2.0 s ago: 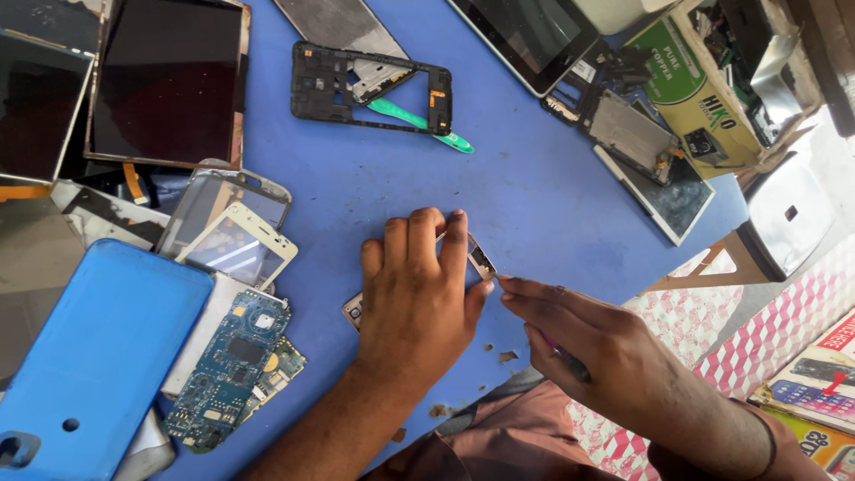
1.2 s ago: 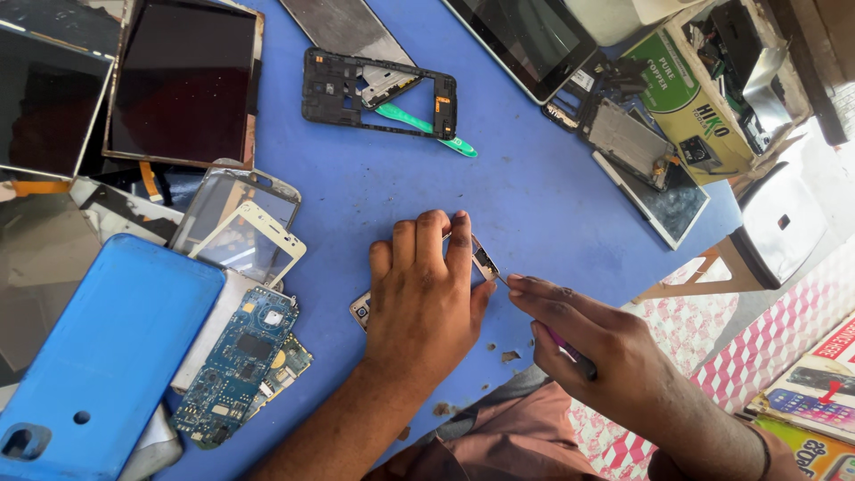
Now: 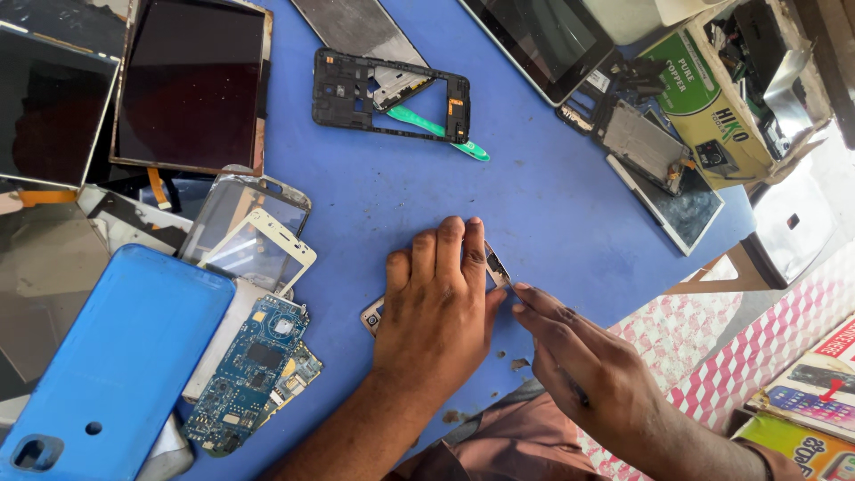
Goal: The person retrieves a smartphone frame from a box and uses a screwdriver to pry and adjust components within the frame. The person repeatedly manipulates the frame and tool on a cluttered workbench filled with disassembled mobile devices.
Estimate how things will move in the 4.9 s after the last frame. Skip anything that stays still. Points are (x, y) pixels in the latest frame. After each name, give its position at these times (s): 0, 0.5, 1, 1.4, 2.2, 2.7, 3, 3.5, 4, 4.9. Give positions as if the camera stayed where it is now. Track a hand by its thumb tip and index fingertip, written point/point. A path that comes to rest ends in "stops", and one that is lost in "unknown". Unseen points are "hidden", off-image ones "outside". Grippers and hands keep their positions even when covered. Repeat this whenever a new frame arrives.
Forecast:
purple-handled screwdriver: (562, 370) (568, 352) (579, 315) (584, 310) (574, 326) (562, 376) (567, 370) (575, 360) (565, 348) (583, 314)
left hand: (498, 292)/(466, 216) (503, 294)/(469, 217) (498, 293)/(469, 215) (498, 294)/(468, 214) (498, 295)/(468, 215) (502, 292)/(471, 216) (502, 290)/(472, 217) (502, 292)/(471, 214) (502, 291)/(471, 213) (507, 299)/(485, 223)
right hand: (539, 346)/(524, 309) (552, 344)/(533, 306) (561, 316)/(534, 285) (566, 315)/(539, 286) (557, 324)/(532, 291) (541, 350)/(527, 310) (533, 342)/(522, 305) (555, 342)/(538, 308) (546, 334)/(532, 308) (564, 311)/(540, 287)

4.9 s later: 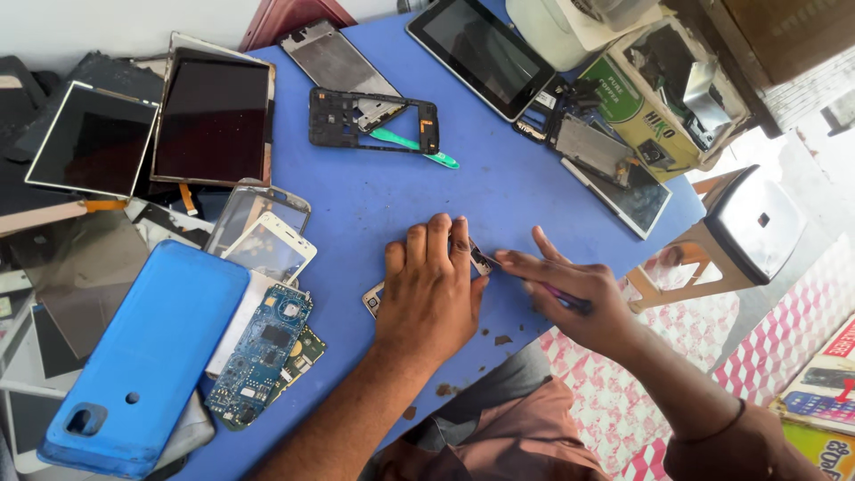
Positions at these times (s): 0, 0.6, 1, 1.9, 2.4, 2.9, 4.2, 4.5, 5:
purple-handled screwdriver: (546, 287) (549, 304) (538, 320) (548, 327) (549, 322) (529, 330) (551, 290) (541, 302) (536, 326)
right hand: (532, 287)/(508, 267) (537, 304)/(513, 283) (517, 311)/(505, 294) (525, 311)/(511, 283) (533, 314)/(516, 290) (512, 312)/(501, 287) (538, 296)/(512, 273) (528, 302)/(509, 281) (519, 315)/(503, 284)

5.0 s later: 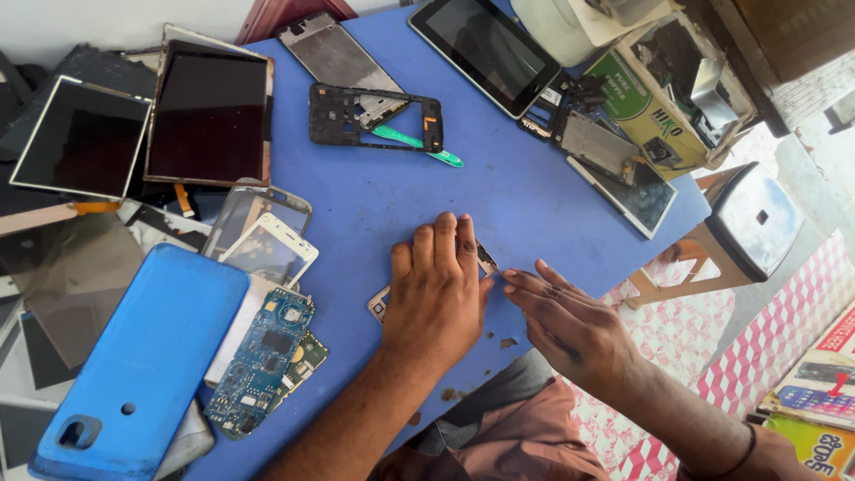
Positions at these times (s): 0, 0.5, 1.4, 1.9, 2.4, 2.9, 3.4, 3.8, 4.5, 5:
purple-handled screwdriver: (545, 330) (557, 300) (563, 303) (560, 317) (545, 325) (552, 338) (559, 302) (560, 297) (563, 314) (555, 311)
right hand: (527, 319)/(511, 288) (541, 301)/(521, 275) (549, 297)/(530, 278) (543, 311)/(527, 293) (527, 307)/(512, 284) (538, 326)/(526, 310) (544, 303)/(524, 287) (547, 302)/(535, 292) (541, 317)/(536, 297) (540, 311)/(526, 295)

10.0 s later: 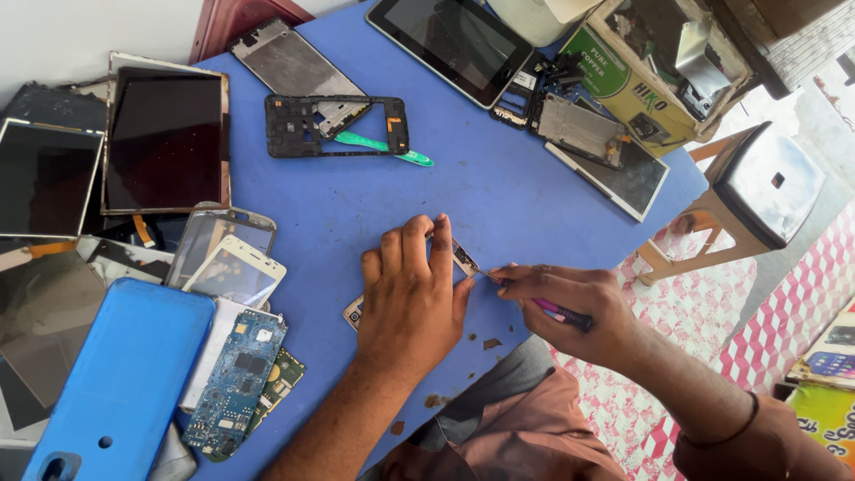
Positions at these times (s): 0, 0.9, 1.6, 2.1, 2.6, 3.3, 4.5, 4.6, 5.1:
purple-handled screwdriver: (538, 302) (533, 307) (541, 285) (536, 300) (526, 283) (533, 310) (544, 309) (544, 311) (544, 300)
right hand: (529, 306)/(507, 293) (526, 309)/(500, 296) (529, 289)/(504, 282) (527, 303)/(502, 289) (513, 291)/(489, 275) (522, 311)/(500, 293) (531, 311)/(510, 297) (532, 313)/(512, 300) (531, 303)/(508, 290)

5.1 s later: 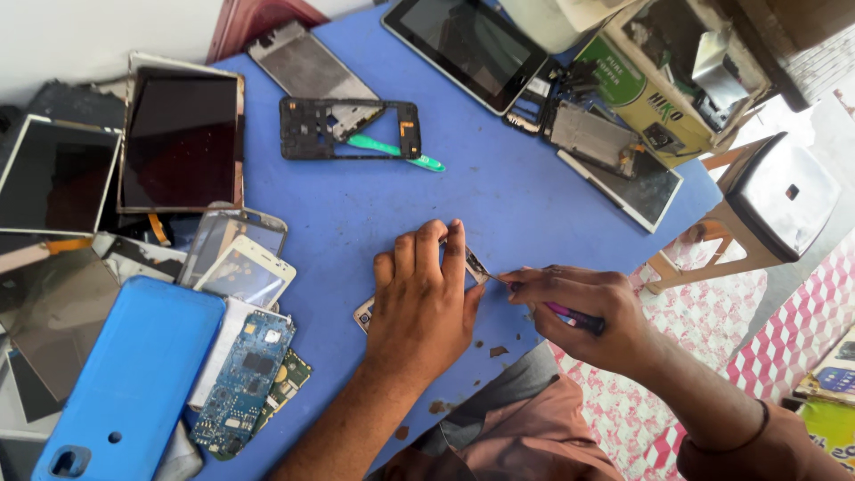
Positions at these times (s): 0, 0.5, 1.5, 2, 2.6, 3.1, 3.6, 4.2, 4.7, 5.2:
purple-handled screwdriver: (550, 306) (544, 310) (538, 316) (548, 313) (548, 316) (534, 305) (545, 322) (550, 333) (552, 310) (543, 306)
right hand: (537, 309)/(515, 295) (533, 312)/(507, 297) (520, 310)/(499, 295) (536, 317)/(514, 297) (535, 314)/(512, 297) (519, 297)/(499, 280) (528, 319)/(507, 297) (534, 330)/(515, 312) (536, 310)/(511, 290) (527, 303)/(504, 287)

